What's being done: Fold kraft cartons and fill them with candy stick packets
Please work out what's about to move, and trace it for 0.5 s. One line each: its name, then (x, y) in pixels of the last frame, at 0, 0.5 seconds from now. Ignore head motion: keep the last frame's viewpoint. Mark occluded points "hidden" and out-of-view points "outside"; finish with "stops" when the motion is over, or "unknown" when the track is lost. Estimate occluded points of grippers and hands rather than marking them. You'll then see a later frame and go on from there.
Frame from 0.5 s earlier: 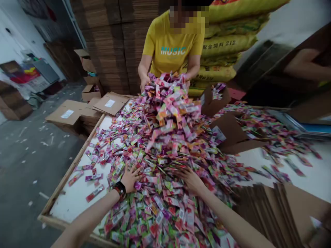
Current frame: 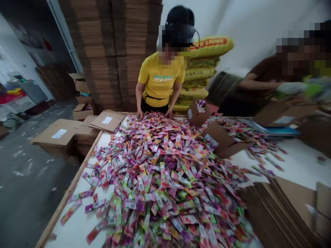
pile of candy stick packets: (160, 183) (153, 178)

